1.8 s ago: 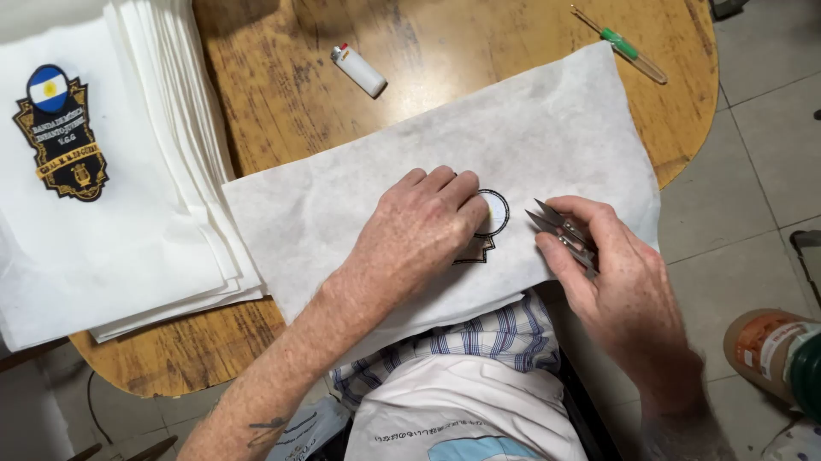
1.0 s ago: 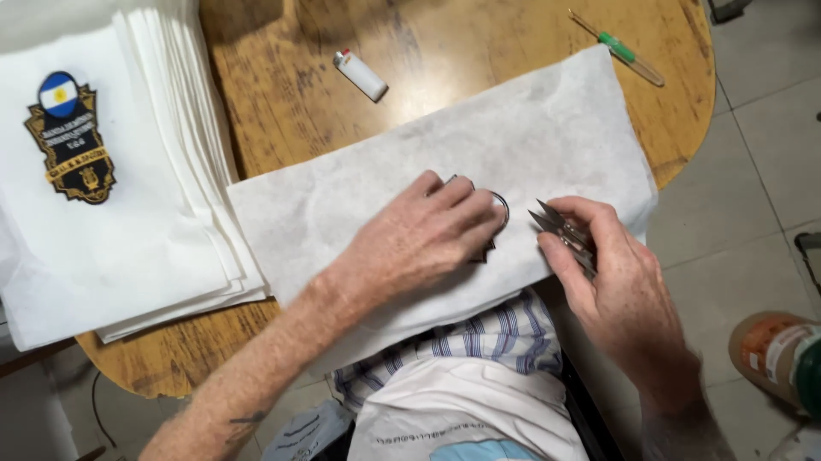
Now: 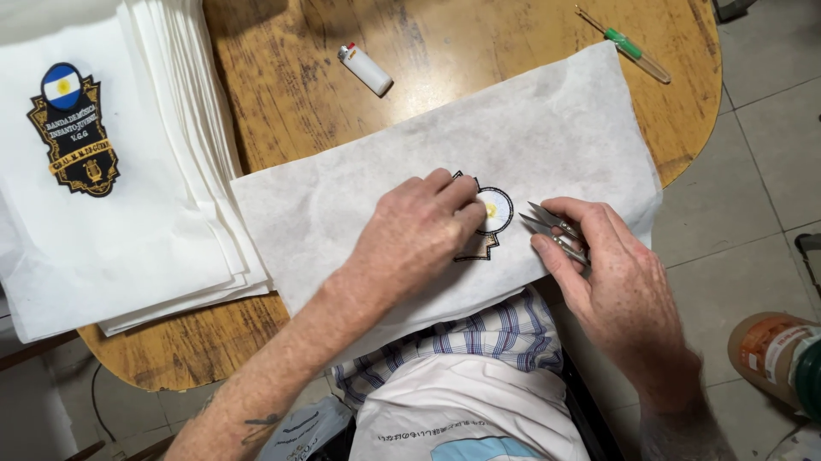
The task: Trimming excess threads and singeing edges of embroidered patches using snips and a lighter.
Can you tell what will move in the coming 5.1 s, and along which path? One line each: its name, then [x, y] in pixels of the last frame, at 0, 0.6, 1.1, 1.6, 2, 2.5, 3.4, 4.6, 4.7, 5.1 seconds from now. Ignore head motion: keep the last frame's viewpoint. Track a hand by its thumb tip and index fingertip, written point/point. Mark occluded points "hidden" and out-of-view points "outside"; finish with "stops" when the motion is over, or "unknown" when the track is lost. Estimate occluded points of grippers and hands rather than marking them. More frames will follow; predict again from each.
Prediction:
metal thread snips: [557, 233] [540, 228] [521, 212] [541, 218] [563, 218] [516, 227] [576, 254] [471, 229] [472, 226] [442, 215]
left hand: [473, 227]/[463, 221] [484, 214]/[479, 220] [466, 222]/[486, 190] [498, 218]/[493, 209] [485, 218]/[485, 218] [485, 213]/[480, 216] outside [408, 209]/[416, 210] [405, 208]/[410, 205] [399, 190]/[399, 194]
right hand: [540, 244]/[547, 211] [506, 226]/[511, 214] [498, 214]/[500, 209] [499, 214]/[502, 208] [548, 216]/[531, 163] [512, 240]/[512, 213] [560, 265]/[561, 225] [459, 242]/[454, 207] [460, 239]/[455, 204] [433, 225]/[430, 193]

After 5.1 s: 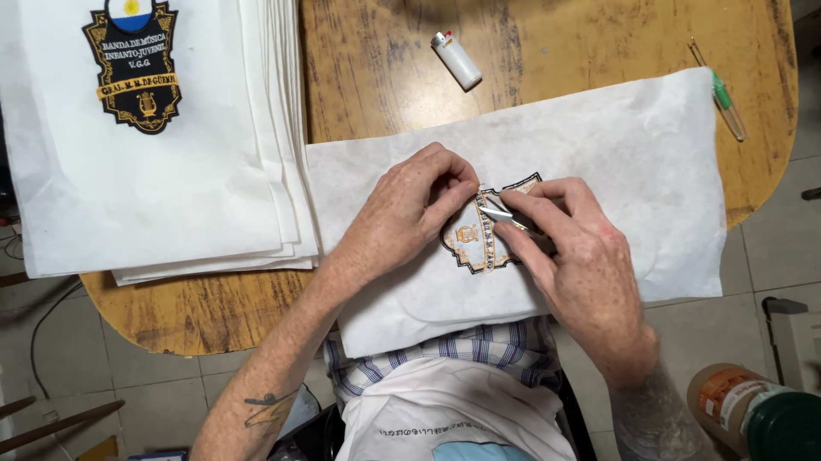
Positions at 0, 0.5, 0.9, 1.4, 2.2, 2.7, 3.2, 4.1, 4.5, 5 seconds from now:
metal thread snips: [513, 219] [505, 216] [572, 239] [611, 263] [547, 278] stops
left hand: [473, 186]/[469, 190] [474, 189]/[470, 192] outside outside [436, 287]/[465, 276] [464, 287]/[469, 253] [469, 281]/[471, 259] [458, 290]/[465, 237] [489, 278]/[471, 214] [478, 253]/[472, 213]
right hand: [501, 227]/[505, 195] [491, 214]/[488, 190] [556, 249]/[562, 208] [600, 278]/[614, 231] [538, 291]/[538, 253] stops

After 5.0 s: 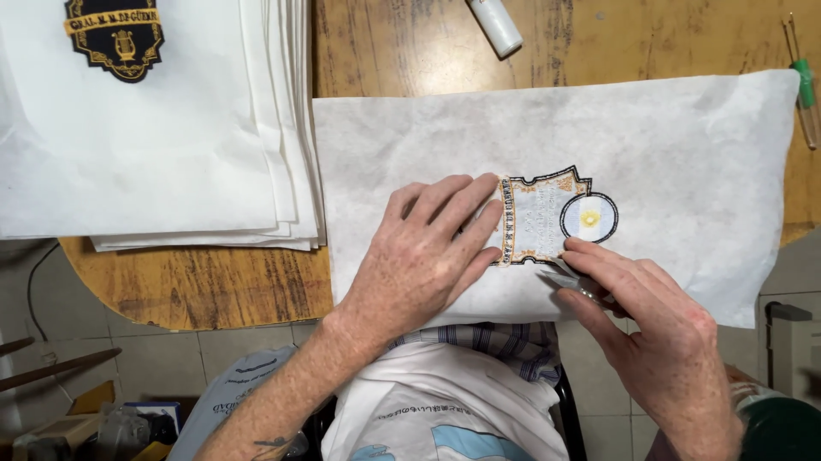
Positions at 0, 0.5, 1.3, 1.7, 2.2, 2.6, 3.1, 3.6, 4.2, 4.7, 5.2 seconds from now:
metal thread snips: [577, 284] [633, 246] [796, 232] [790, 225] [737, 203] [695, 186] [645, 166] stops
white backing sheet with embroidered patch: [545, 211] [545, 211] [545, 211] [545, 211] outside [492, 302] [450, 370] [467, 357] [441, 447] [426, 413] [448, 447]
left hand: [497, 247]/[495, 203] [508, 280]/[518, 272] [547, 318]/[581, 269] [562, 284]/[584, 270] [574, 452]/[631, 343] [508, 220]/[499, 234] [553, 305]/[479, 313] [582, 293]/[534, 287] [601, 309]/[491, 323] [522, 416]/[542, 299] [518, 388]/[497, 339]
right hand: [563, 293]/[566, 257] [643, 251]/[635, 226] [796, 259]/outside [816, 264]/outside [794, 206]/[756, 116] outside [579, 287]/[582, 263] [578, 298]/[592, 269] [627, 368]/[633, 359] [568, 372]/[582, 357] [641, 416]/[648, 391]

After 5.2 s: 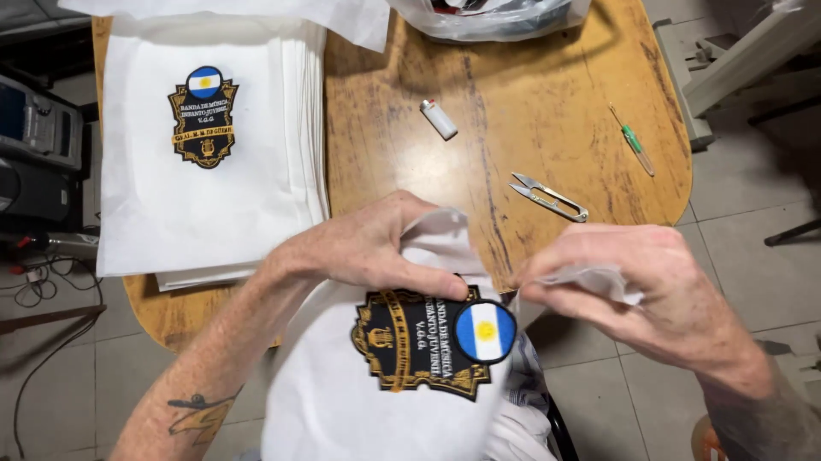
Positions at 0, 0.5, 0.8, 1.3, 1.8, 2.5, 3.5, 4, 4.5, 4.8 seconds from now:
white backing sheet with embroidered patch: [423, 339] [429, 345] [408, 340] [337, 355] [310, 381] [336, 391] [333, 379] [333, 380] [344, 371] [344, 365]
left hand: [458, 292]/[449, 279] [498, 311]/[498, 303] [467, 327]/[466, 296] [365, 306]/[369, 299] [314, 315]/[320, 315] [359, 364]/[387, 332] [342, 345]/[360, 322] [334, 339]/[356, 341] [338, 332]/[364, 331] [341, 322]/[360, 329]
right hand: [529, 301]/[525, 280] [514, 332]/[507, 308] [478, 312]/[480, 298] [398, 324]/[398, 306] [405, 362]/[361, 282] [384, 366]/[382, 350] [375, 342]/[389, 331] [367, 352]/[377, 340] [379, 354]/[381, 347] [382, 348]/[389, 340]

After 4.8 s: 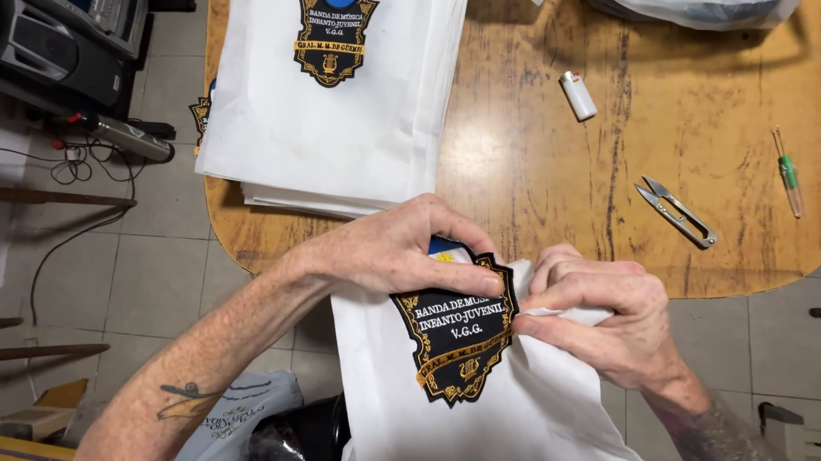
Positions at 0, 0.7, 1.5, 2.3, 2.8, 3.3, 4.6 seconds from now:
white backing sheet with embroidered patch: [459, 333] [466, 284] [455, 285] [348, 356] [336, 382] outside [242, 335]
translucent plastic bag of scraps: [699, 12] [699, 12] [699, 12] outside outside [1, 147] [292, 61]
left hand: [497, 291]/[497, 301] [282, 216]/[366, 114] [455, 266]/[444, 259] [342, 363]/[349, 349] [318, 383]/[330, 349] outside [224, 355]/[237, 322]
right hand: [515, 327]/[525, 320] [539, 282]/[542, 283] [567, 274]/[569, 217] unknown

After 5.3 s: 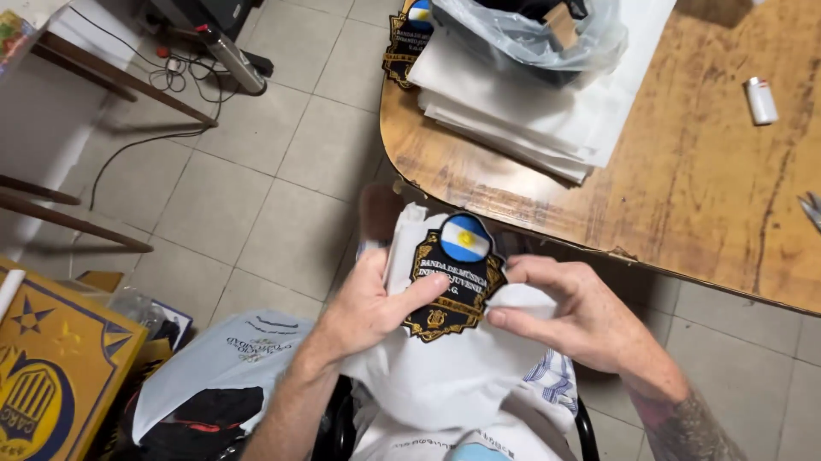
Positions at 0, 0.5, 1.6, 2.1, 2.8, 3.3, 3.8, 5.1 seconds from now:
white backing sheet with embroidered patch: [449, 307] [429, 321] [395, 317] [390, 313] [397, 306] [333, 295] [344, 264] [333, 278]
left hand: [444, 283]/[452, 275] [443, 303]/[439, 280] [400, 306]/[378, 251] [386, 291]/[316, 215] [385, 289]/[383, 262] outside/[298, 444] [171, 388]/[305, 286] [344, 343]/[354, 318]
right hand: [495, 323]/[496, 318] [461, 308]/[467, 307] [425, 323]/[439, 315] [423, 330]/[429, 314] [432, 314]/[450, 310] [400, 302]/[393, 296] [402, 305]/[396, 299] [674, 149]/[680, 134]

